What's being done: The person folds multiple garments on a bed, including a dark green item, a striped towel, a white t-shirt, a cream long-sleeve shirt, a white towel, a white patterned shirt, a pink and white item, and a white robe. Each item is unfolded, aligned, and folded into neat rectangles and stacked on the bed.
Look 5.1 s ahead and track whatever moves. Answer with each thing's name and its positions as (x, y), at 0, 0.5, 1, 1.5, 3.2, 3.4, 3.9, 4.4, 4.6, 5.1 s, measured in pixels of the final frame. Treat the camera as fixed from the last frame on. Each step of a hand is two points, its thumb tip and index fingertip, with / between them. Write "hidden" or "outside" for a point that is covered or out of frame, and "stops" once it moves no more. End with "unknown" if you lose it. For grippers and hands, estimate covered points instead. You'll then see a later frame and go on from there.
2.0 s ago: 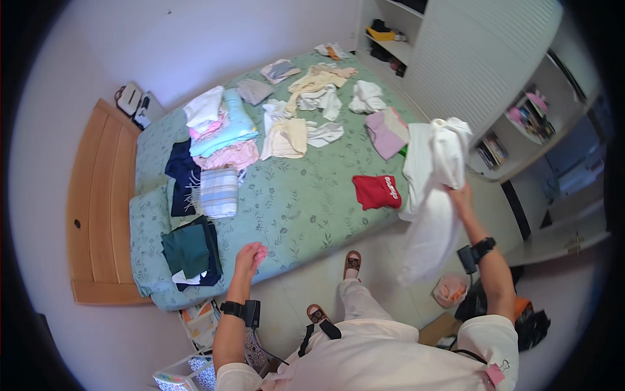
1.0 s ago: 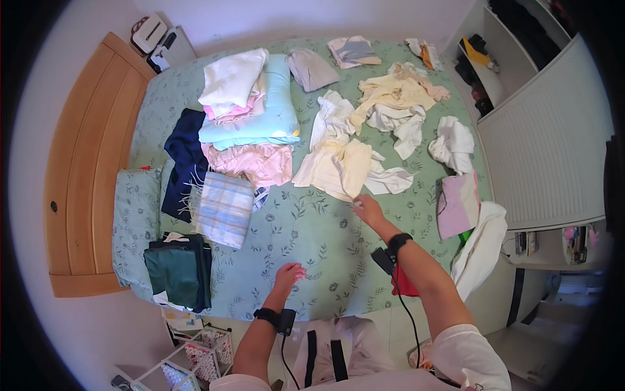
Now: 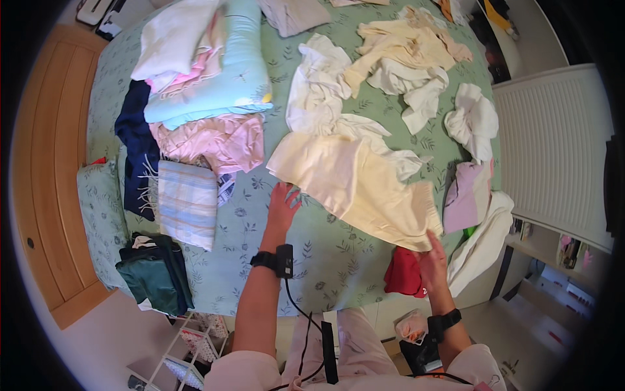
cream pants: (353, 186) (348, 192) (333, 194) (279, 277) (295, 244) (304, 232) (322, 240) (347, 224) stops
left hand: (284, 188)/(282, 184) (284, 162)/(286, 163) (187, 196)/(192, 191) (118, 301)/(122, 292) (215, 275)/(201, 268) (206, 280)/(198, 273) (263, 281)/(261, 280) (300, 255)/(293, 243) (274, 257)/(261, 250) (287, 252)/(282, 250)
right hand: (429, 250)/(425, 233) (406, 225)/(407, 225) (426, 233)/(424, 227) (418, 233)/(414, 223) (389, 230)/(387, 218) (318, 271)/(304, 261) (310, 279)/(299, 261) (384, 224)/(385, 218) (392, 225)/(394, 219) (357, 244)/(357, 228)

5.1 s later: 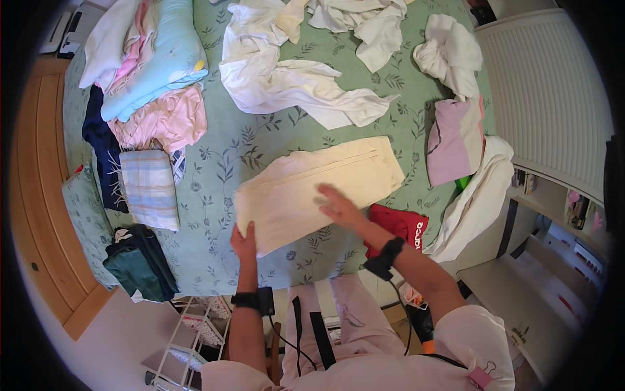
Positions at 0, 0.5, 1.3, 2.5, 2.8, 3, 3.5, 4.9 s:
cream pants: (314, 190) (308, 194) (313, 162) stops
cream long-sleeve shirt: (291, 18) (291, 18) outside (266, 169) (268, 166) (256, 182) (273, 235) (286, 257)
left hand: (250, 223)/(246, 221) (327, 240)/(318, 215) (311, 226)/(328, 202) (250, 258)/(242, 250) (256, 205)/(240, 192) (218, 201)/(217, 200) (188, 291)/(187, 290) (294, 305)/(292, 304)
right hand: (323, 207)/(321, 188) (348, 190)/(330, 192) (352, 10)/(353, 3) (318, 205)/(312, 197) (293, 165)/(277, 156) (307, 173)/(299, 168) (390, 227)/(384, 220) (372, 264)/(358, 252)

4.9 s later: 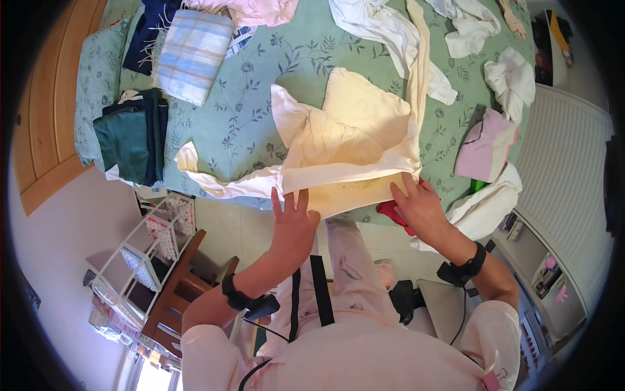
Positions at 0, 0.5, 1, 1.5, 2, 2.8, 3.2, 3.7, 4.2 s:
cream long-sleeve shirt: (342, 156) (340, 155) (337, 149) (337, 148) (322, 187) hidden hidden outside outside
left hand: (310, 223)/(308, 220) (301, 205)/(306, 195) (305, 165)/(304, 149) (324, 155)/(319, 139) (238, 169)/(240, 151) unknown
right hand: (405, 206)/(398, 187) (405, 193)/(400, 184) (380, 154)/(377, 148) (368, 152)/(362, 145) (461, 169)/(464, 167) unknown

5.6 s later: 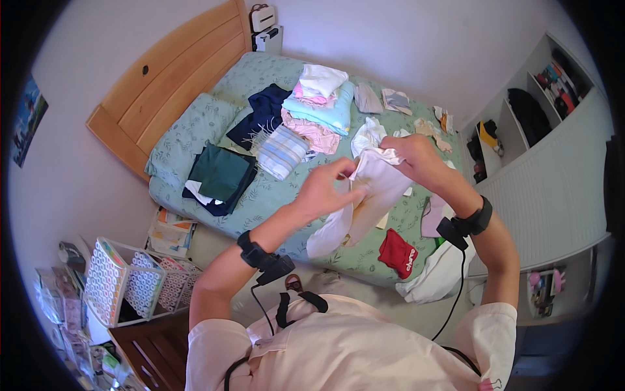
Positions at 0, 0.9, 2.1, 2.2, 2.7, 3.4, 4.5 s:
cream long-sleeve shirt: (366, 195) (444, 160) (350, 141) (346, 138) (344, 187) (338, 213) (330, 215)
left hand: (356, 185)/(356, 170) (363, 207)/(364, 200) (197, 161)/(197, 150) (190, 163)/(189, 152) (232, 258)/(228, 256) (264, 255)/(263, 251) (313, 226)/(317, 217)
right hand: (391, 161)/(385, 150) (507, 97)/(503, 89) (423, 115)/(422, 116) (420, 113)/(419, 114) (400, 208)/(395, 200) (340, 260)/(336, 245) (356, 250)/(355, 244)

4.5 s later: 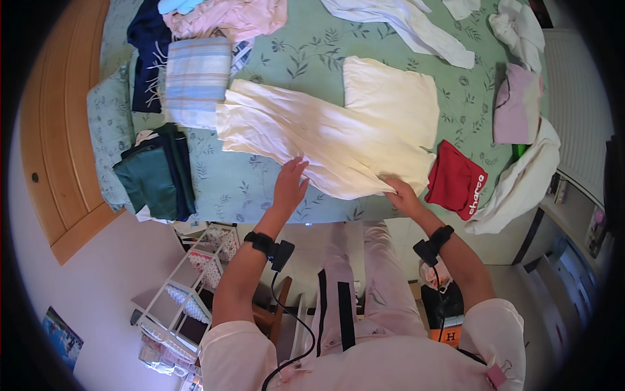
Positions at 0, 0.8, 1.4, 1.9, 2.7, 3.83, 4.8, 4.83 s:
left hand: (304, 178)/(304, 161) (330, 183)/(324, 181) (341, 188)/(338, 190) (364, 209)/(365, 185) (317, 152)/(327, 137) (220, 127)/(227, 125) (354, 191)/(350, 184) (353, 189)/(349, 183)
right hand: (387, 192)/(383, 179) (392, 186)/(390, 188) (392, 189)/(389, 189) (419, 180)/(429, 179) (391, 203)/(396, 190) (398, 173)/(398, 171) (397, 177)/(393, 170) (397, 178)/(393, 171)

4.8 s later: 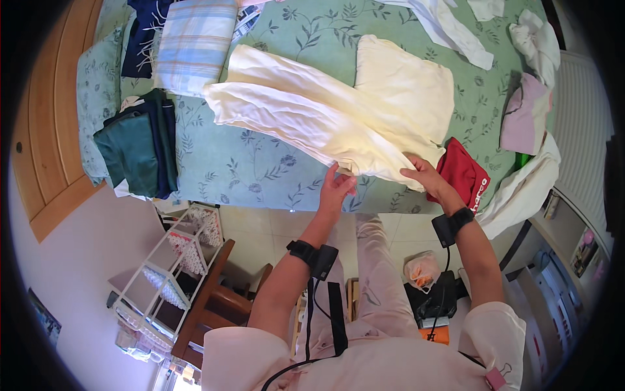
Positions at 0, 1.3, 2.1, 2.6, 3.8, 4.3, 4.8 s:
cream pants: (406, 84) (406, 84) (406, 84) (406, 84) (405, 101) (260, 125) (256, 100)
cream long-sleeve shirt: (324, 117) (330, 124) (302, 112) (288, 127) (409, 84) (259, 111) (257, 89)
white long-sleeve shirt: (441, 22) (441, 22) (441, 22) (441, 22) (441, 22) (441, 22) (398, 26)
left hand: (353, 177)/(349, 171) (374, 209)/(382, 172) (313, 163)/(309, 130) (315, 157)/(308, 148) (373, 109)/(351, 95) (228, 146)/(209, 139) (373, 48)/(363, 43)
right hand: (400, 171)/(396, 163) (430, 185)/(432, 177) (363, 156)/(366, 151) (324, 158)/(321, 136) (428, 115)/(440, 104) (443, 49)/(447, 37) (422, 193)/(413, 185)

